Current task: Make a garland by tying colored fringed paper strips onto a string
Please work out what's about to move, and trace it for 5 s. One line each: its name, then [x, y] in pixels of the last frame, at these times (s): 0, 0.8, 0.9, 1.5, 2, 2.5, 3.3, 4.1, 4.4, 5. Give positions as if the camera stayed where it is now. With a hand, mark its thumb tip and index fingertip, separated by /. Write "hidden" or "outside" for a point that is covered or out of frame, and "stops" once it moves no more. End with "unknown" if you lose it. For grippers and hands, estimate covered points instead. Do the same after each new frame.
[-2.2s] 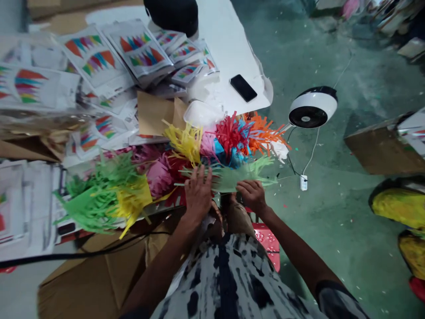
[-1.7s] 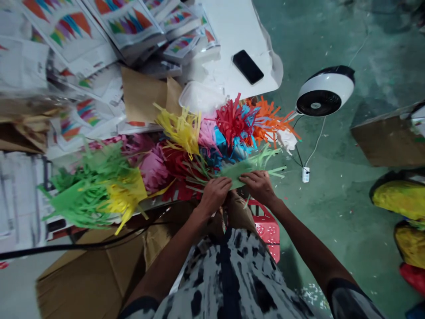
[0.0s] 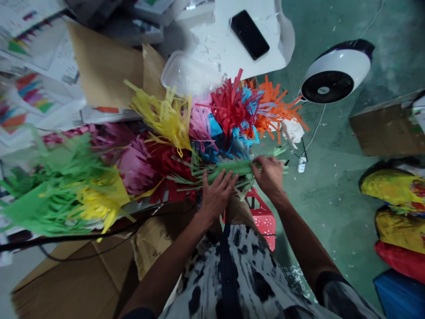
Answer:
left hand: [234, 190]/[242, 176] [224, 176]/[219, 166] [224, 175]/[219, 171] [224, 172]/[220, 173] [238, 191]/[245, 181] [234, 190]/[241, 180] [230, 186]/[234, 181] [224, 174]/[217, 177] [225, 174]/[218, 176] [237, 190]/[241, 176]
right hand: [254, 163]/[254, 162] [246, 180]/[239, 174] [246, 180]/[239, 174] [244, 186]/[236, 177] [255, 184]/[248, 175] [247, 187]/[240, 176] [240, 185]/[236, 176] [244, 172]/[246, 173] [241, 177]/[237, 170] [248, 182]/[242, 172]

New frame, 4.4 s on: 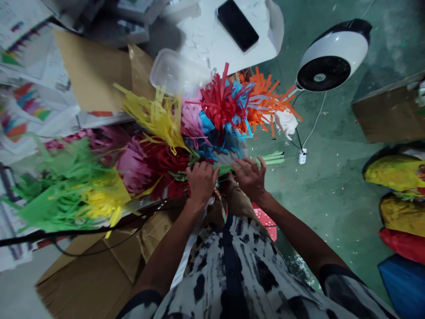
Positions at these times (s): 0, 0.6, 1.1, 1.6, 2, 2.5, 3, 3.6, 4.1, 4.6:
left hand: [219, 169]/[213, 171] [231, 184]/[235, 170] [227, 183]/[231, 172] [225, 181]/[228, 178] [221, 179]/[220, 178] [217, 174]/[215, 174] [221, 183]/[227, 177] [223, 177]/[224, 175] [222, 175]/[221, 173] [218, 171]/[216, 171]
right hand: [235, 171]/[231, 164] [243, 175]/[236, 166] [240, 175]/[236, 166] [240, 176]/[234, 173] [239, 174]/[238, 175] [238, 172]/[239, 172] [250, 174]/[242, 171] [235, 175]/[232, 174] [234, 171]/[234, 172] [237, 169]/[238, 169]

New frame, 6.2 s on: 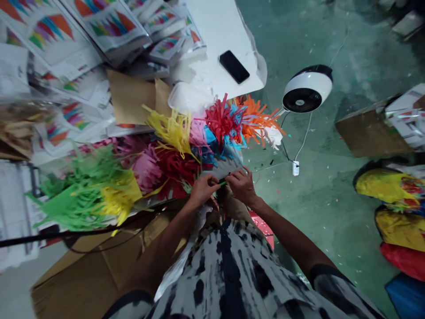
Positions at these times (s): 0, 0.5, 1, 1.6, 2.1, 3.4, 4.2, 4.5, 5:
light green fringed paper strip: [222, 183] [223, 188] [233, 184] [225, 175] [225, 161] [187, 154] [186, 142] [191, 142] [194, 144]
left hand: [221, 186]/[218, 184] [230, 187]/[226, 181] [239, 181]/[234, 179] [226, 163]/[222, 165] [231, 147]/[225, 152] [194, 136]/[191, 135] [189, 123]/[190, 123] [192, 125]/[195, 124] [200, 129]/[199, 129]
right hand: [228, 181]/[226, 181] [233, 178]/[231, 177] [238, 171]/[237, 173] [245, 176]/[241, 172] [223, 134]/[226, 140] [197, 99]/[193, 100] [192, 115]/[186, 116] [198, 119]/[193, 120] [204, 119]/[199, 119]

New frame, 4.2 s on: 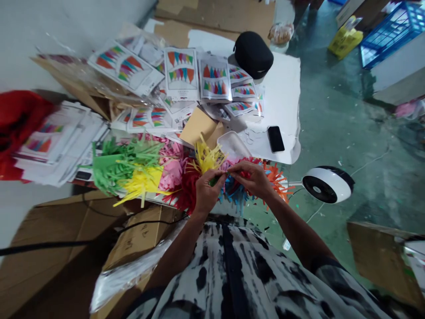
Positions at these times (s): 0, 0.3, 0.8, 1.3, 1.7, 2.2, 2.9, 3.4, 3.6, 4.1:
light green fringed paper strip: [214, 180] [218, 182] [218, 184] [219, 185] [219, 188] [222, 190] [217, 191] [189, 182] [191, 154] [192, 159]
left hand: [226, 176]/[226, 175] [227, 178]/[229, 177] [230, 182]/[229, 180] [230, 184]/[229, 184] [228, 186]/[228, 185] [233, 187]/[233, 186] [218, 196]/[219, 203] [169, 180]/[174, 188] [142, 165]/[144, 162] [133, 154]/[128, 146]
right hand: [231, 174]/[228, 172] [233, 177]/[230, 176] [236, 178]/[234, 176] [236, 182]/[234, 179] [232, 185]/[231, 181] [233, 183]/[234, 185] [216, 191]/[215, 186] [201, 168]/[206, 166] [195, 177]/[192, 177] [229, 165]/[228, 165]

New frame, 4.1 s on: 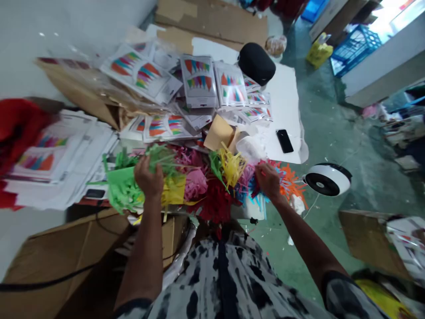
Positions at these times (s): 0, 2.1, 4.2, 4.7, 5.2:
light green fringed paper strip: [161, 159] hidden [179, 148] [242, 149] [260, 198]
right hand: [257, 169]/[254, 168] [255, 134]/[252, 136] [253, 135]/[249, 137] [263, 159]/[261, 146] [281, 191]/[275, 191]

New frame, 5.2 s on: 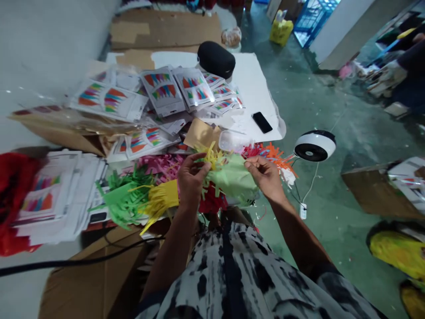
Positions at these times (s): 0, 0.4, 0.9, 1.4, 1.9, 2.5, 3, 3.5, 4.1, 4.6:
light green fringed paper strip: [232, 175] [247, 189] [261, 202] [261, 197] [263, 193] [265, 182] [252, 195] [247, 196] stops
left hand: [209, 163]/[204, 155] [240, 190]/[232, 175] [219, 195]/[222, 196] [255, 194]/[255, 193] [257, 195]/[261, 190] [233, 164]/[236, 157] [247, 207]/[252, 194] [243, 207]/[244, 209] [245, 196]/[241, 201] [243, 198]/[237, 200]
right hand: [246, 164]/[246, 166] [263, 184]/[260, 187] [273, 189]/[268, 185] [278, 192]/[278, 184] [266, 209]/[266, 193] [284, 195]/[277, 186] [251, 207]/[245, 200] [254, 207]/[248, 201] [259, 198]/[256, 198] [260, 197]/[259, 200]

